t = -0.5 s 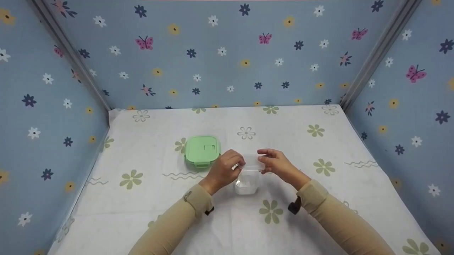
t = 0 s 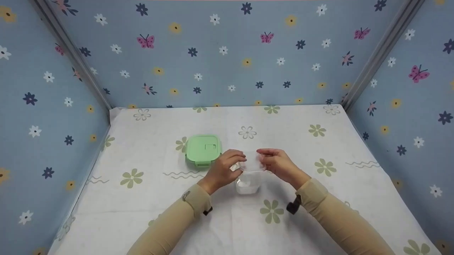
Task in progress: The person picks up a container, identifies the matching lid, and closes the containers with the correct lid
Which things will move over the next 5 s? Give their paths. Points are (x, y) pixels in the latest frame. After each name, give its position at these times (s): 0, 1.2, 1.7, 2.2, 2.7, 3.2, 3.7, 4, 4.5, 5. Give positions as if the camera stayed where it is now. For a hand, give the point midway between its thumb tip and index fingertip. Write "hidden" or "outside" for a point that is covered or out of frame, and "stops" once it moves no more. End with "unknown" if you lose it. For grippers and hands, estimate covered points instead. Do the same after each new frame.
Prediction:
translucent white square lid: (253, 162) (251, 163) (249, 165) (248, 168) (248, 169) (248, 172) (248, 175) stops
left hand: (240, 161) (234, 154) (235, 158) (235, 160) (236, 160) (239, 166) (237, 170) stops
right hand: (253, 152) (255, 153) (253, 155) (251, 163) (249, 165) (248, 167) (248, 170) stops

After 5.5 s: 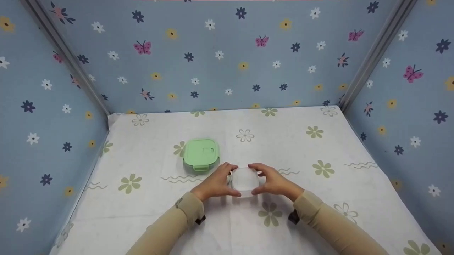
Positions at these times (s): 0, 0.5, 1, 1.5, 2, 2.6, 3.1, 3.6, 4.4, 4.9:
left hand: (236, 177) (237, 175) (238, 174) (238, 174) (238, 174) (236, 166) (234, 165) (234, 165) (230, 167) (231, 170)
right hand: (245, 175) (244, 174) (241, 171) (241, 172) (241, 172) (242, 171) (243, 166) (244, 166) (246, 167) (247, 171)

